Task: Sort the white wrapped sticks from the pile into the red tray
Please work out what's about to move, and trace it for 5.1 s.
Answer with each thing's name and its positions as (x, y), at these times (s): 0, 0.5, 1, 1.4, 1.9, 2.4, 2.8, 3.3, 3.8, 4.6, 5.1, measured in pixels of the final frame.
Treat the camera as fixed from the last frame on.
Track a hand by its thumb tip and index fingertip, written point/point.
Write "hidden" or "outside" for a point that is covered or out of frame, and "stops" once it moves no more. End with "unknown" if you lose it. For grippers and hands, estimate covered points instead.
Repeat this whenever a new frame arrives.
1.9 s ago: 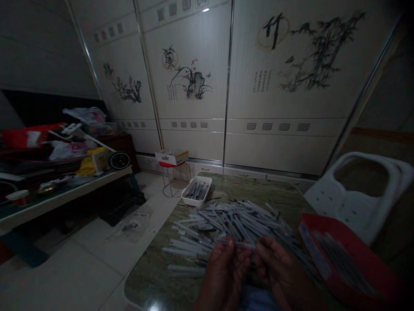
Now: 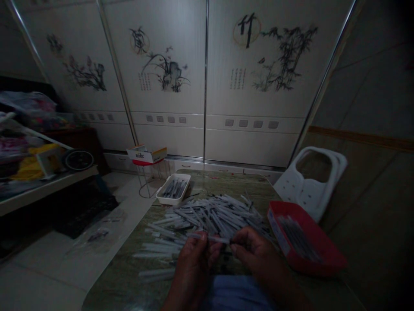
left hand: (208, 236)/(205, 236) (210, 237)/(207, 237) (210, 237)/(206, 237) (210, 237)/(207, 237) (211, 238)/(209, 239) (209, 238)/(208, 239) (209, 239)/(208, 239) (209, 239)/(208, 239) (206, 236)/(207, 239) (208, 237)/(210, 239) (211, 240)/(215, 240)
right hand: (233, 245)/(234, 246) (234, 246)/(234, 248) (230, 244)/(232, 247) (235, 235)/(235, 257) (235, 239)/(237, 259) (236, 239)/(237, 260) (235, 243)/(238, 262) (234, 240)/(237, 262) (233, 243)/(236, 263) (233, 242)/(237, 260) (239, 238)/(239, 257)

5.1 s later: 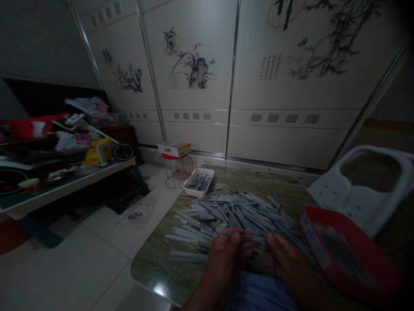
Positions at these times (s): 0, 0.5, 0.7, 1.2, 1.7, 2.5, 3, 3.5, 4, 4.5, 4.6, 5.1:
translucent white pen-like stick: (247, 238) (260, 235) (279, 229) (277, 228) (275, 228) (265, 226) (264, 232) (254, 237) (242, 234) (244, 235) (245, 235) (242, 232)
left hand: (239, 233)/(242, 234) (245, 238)/(244, 235) (216, 223)/(215, 222) (218, 232)/(222, 223) (220, 230)/(225, 226) (226, 219)/(225, 215) (234, 229)/(231, 221) (232, 228)/(228, 220) (230, 217)/(228, 214) (234, 217)/(230, 215) (234, 218)/(230, 215) (233, 218)/(224, 211)
right hand: (268, 236)/(268, 256) (281, 233)/(279, 249) (299, 232)/(295, 243) (296, 229)/(293, 243) (294, 228)/(292, 242) (293, 231)/(289, 242) (290, 233)/(290, 245) (278, 244)/(273, 246) (253, 250)/(241, 241) (256, 248)/(244, 240) (257, 248)/(243, 240) (258, 242)/(247, 242)

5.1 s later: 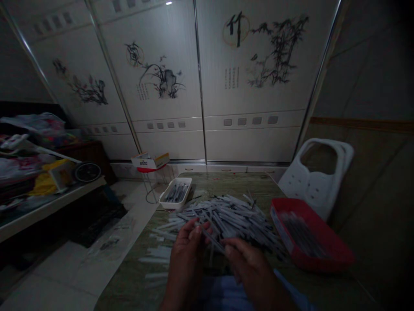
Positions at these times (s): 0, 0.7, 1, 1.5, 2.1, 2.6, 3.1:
translucent white pen-like stick: (212, 239) (297, 209) (309, 222) (304, 224) hidden hidden hidden
left hand: (202, 227)/(196, 221) (209, 230)/(204, 224) (214, 232)/(210, 229) (209, 230)/(206, 229) (198, 231)/(196, 228) (200, 232)/(198, 230) (200, 233)/(199, 233)
right hand: (225, 246)/(217, 249) (310, 223)/(309, 223) (323, 232)/(322, 234) (323, 230)/(317, 227) (256, 240)/(252, 243) (238, 247)/(240, 248) (238, 245)/(238, 248)

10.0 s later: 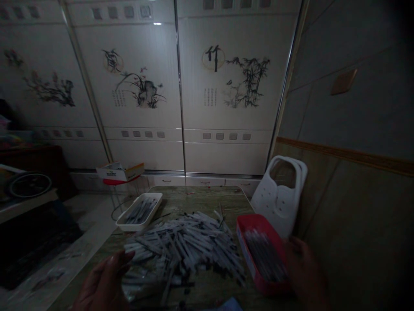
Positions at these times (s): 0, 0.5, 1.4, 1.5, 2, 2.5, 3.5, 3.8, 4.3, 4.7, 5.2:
right hand: (285, 242)/(289, 239) (275, 234)/(275, 234) (204, 271)/(200, 267) (203, 274)/(198, 269) (197, 277)/(195, 278) (194, 270)/(193, 278) (196, 291)/(189, 290) (195, 289)/(188, 287) (199, 291)/(194, 292) (199, 293)/(195, 295) (206, 291)/(203, 294)

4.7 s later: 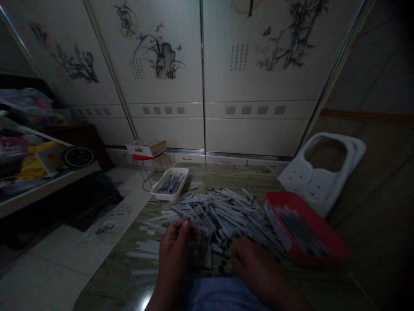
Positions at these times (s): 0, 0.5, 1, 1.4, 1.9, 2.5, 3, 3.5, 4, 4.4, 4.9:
translucent white pen-like stick: (190, 225) (190, 224) (193, 223) (199, 224) (200, 224) (213, 231) (215, 232) (217, 233) (207, 229) (209, 229) (218, 232)
left hand: (188, 223)/(190, 224) (188, 222)/(191, 223) (190, 220)/(191, 221) (199, 221)/(200, 222) (201, 223)/(202, 223) (215, 227)/(214, 231) (213, 228)/(213, 231) (218, 230)/(215, 235) (206, 227)/(205, 230) (208, 227)/(208, 231) (218, 228)/(215, 232)
right hand: (240, 261)/(236, 262) (248, 261)/(245, 263) (260, 253)/(255, 252) (260, 257)/(255, 251) (262, 260)/(257, 251) (248, 252)/(248, 250) (250, 247)/(251, 251) (242, 235)/(246, 245) (236, 253)/(235, 256) (236, 243)/(235, 247) (241, 246)/(239, 249)

